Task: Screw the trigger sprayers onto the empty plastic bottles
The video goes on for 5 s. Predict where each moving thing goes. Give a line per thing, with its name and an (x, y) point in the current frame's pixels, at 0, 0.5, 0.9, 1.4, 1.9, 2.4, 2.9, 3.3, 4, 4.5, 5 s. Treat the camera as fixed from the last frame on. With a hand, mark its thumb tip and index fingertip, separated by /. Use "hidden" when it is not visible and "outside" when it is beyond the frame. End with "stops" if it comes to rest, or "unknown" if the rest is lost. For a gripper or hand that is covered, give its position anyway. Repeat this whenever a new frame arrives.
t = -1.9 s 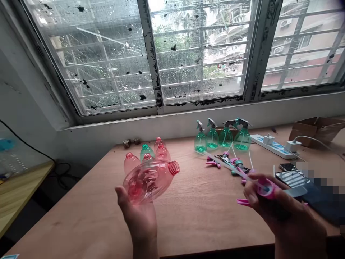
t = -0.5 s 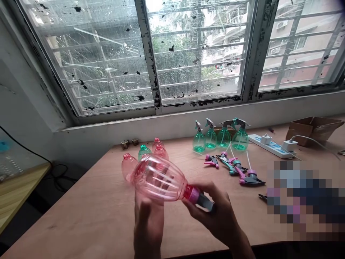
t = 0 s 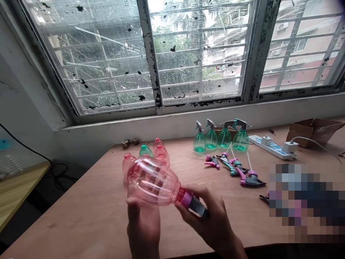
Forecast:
translucent pink plastic bottle: (154, 181) (147, 184) (145, 184) (150, 184) (154, 181) (157, 173) (151, 178) (149, 180) (150, 184) (149, 189) (150, 183)
pink and gray trigger sprayer: (195, 204) (191, 201) (195, 199) (196, 197) (200, 195) (197, 193) (190, 193) (191, 201) (193, 199) (196, 202) (196, 198)
left hand: (127, 192)/(135, 161) (132, 184)/(135, 165) (127, 192)/(125, 165) (140, 189)/(133, 161) (148, 186)/(135, 160) (157, 180)/(136, 158) (145, 180)/(135, 159) (139, 186)/(135, 160) (149, 194)/(131, 166) (158, 203)/(125, 169) (155, 190)/(128, 166)
right hand: (175, 205)/(180, 195) (173, 201)/(177, 192) (176, 202)/(179, 198) (178, 197)/(180, 194) (180, 196)/(183, 192) (179, 190)/(182, 187) (175, 189)/(177, 189) (172, 200)/(179, 190) (179, 191)/(179, 190) (181, 195)/(181, 190) (180, 192)/(181, 189)

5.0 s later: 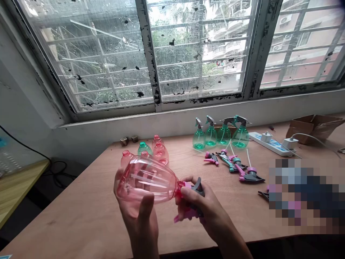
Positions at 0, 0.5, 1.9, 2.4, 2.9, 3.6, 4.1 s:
translucent pink plastic bottle: (147, 181) (151, 178) (147, 175) (145, 175) (150, 174) (152, 182) (155, 170)
pink and gray trigger sprayer: (194, 196) (197, 192) (188, 193) (191, 197) (191, 195) (197, 193) (201, 191)
left hand: (151, 188)/(124, 163) (162, 186)/(129, 160) (150, 175)/(129, 155) (152, 184)/(124, 158) (149, 177)/(133, 155) (160, 194)/(125, 161) (164, 182)/(140, 156)
right hand: (178, 189)/(179, 186) (179, 190)/(183, 186) (169, 192)/(175, 187) (170, 199)/(178, 189) (172, 197)/(178, 187) (181, 189)/(182, 187) (182, 191)/(185, 184)

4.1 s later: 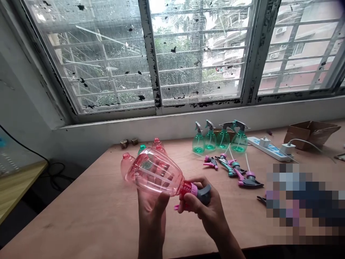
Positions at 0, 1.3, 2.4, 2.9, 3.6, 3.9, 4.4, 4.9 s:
pink and gray trigger sprayer: (201, 194) (202, 192) (202, 196) (197, 194) (197, 191) (193, 200) (196, 200) (204, 197)
left hand: (165, 185)/(141, 159) (172, 188)/(144, 160) (172, 178)/(145, 160) (161, 175)/(141, 158) (172, 177)/(145, 158) (156, 178)/(134, 157) (160, 179)/(131, 158) (161, 191)/(135, 160)
right hand: (182, 194)/(186, 187) (187, 184)/(187, 186) (181, 192)/(187, 186) (178, 191)/(182, 185) (181, 184)/(183, 183) (173, 200)/(178, 191) (176, 199)/(181, 189) (181, 197)/(187, 188)

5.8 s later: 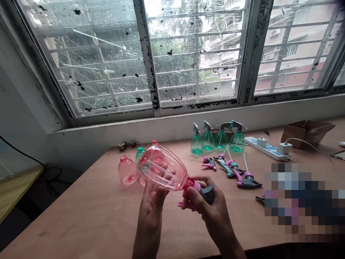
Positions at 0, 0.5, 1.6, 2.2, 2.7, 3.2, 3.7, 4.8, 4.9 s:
translucent pink plastic bottle: (163, 169) (155, 174) (154, 178) (152, 180) (150, 183) (149, 187) (159, 178) (163, 173) (157, 181)
pink and gray trigger sprayer: (203, 192) (201, 197) (200, 201) (199, 202) (195, 207) (199, 206) (203, 196) (207, 194) (205, 200)
left hand: (160, 182)/(162, 166) (158, 188)/(155, 165) (146, 186)/(147, 165) (134, 187)/(140, 164) (136, 187)/(139, 166) (138, 197)/(138, 168) (143, 187)/(147, 165) (150, 188)/(160, 166) (134, 195)/(149, 165)
right hand: (187, 186)/(188, 185) (180, 193)/(183, 189) (178, 200)/(183, 193) (176, 207)/(181, 195) (172, 212)/(179, 199) (175, 211)/(182, 198) (183, 195)/(188, 190) (188, 190)/(191, 186) (183, 201)/(187, 193)

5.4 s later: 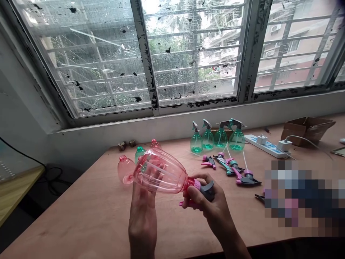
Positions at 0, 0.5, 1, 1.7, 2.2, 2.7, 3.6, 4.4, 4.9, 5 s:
translucent pink plastic bottle: (161, 171) (163, 174) (153, 185) (153, 182) (151, 184) (156, 176) (146, 187) (166, 182) (168, 177) (169, 176)
pink and gray trigger sprayer: (204, 190) (204, 189) (201, 200) (198, 198) (197, 199) (199, 196) (196, 202) (206, 190) stops
left hand: (140, 184)/(145, 165) (144, 183)/(151, 164) (132, 195)/(136, 165) (124, 192)/(135, 164) (116, 194)/(138, 166) (123, 188)/(141, 165) (122, 203)/(135, 167) (151, 196)/(144, 170) (156, 197)/(145, 176) (156, 196)/(146, 175)
right hand: (188, 185)/(190, 182) (188, 183)/(190, 182) (177, 204)/(185, 191) (177, 203)/(183, 191) (176, 205)/(181, 193) (179, 197)/(183, 189) (174, 209)/(179, 194) (193, 178)/(192, 181) (194, 181)/(193, 181) (197, 178)/(196, 180)

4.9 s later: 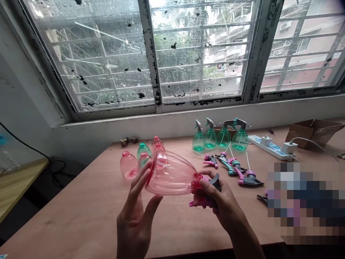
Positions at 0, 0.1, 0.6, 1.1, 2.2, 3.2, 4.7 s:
translucent pink plastic bottle: (171, 173) (172, 173) (174, 172) (174, 174) (178, 172) (178, 175) (159, 197)
pink and gray trigger sprayer: (211, 189) (212, 188) (213, 188) (214, 192) (217, 191) (216, 189) (200, 199)
left hand: (159, 192)/(149, 171) (160, 191)/(150, 171) (162, 194)/(132, 168) (157, 190)/(139, 169) (163, 190)/(156, 174) (161, 194)/(148, 169) (154, 195)/(147, 173)
right hand: (197, 178)/(196, 178) (201, 176)/(199, 178) (201, 174)/(195, 178) (205, 173)/(201, 190) (205, 171)/(202, 186) (206, 174)/(203, 183) (191, 182)/(191, 194)

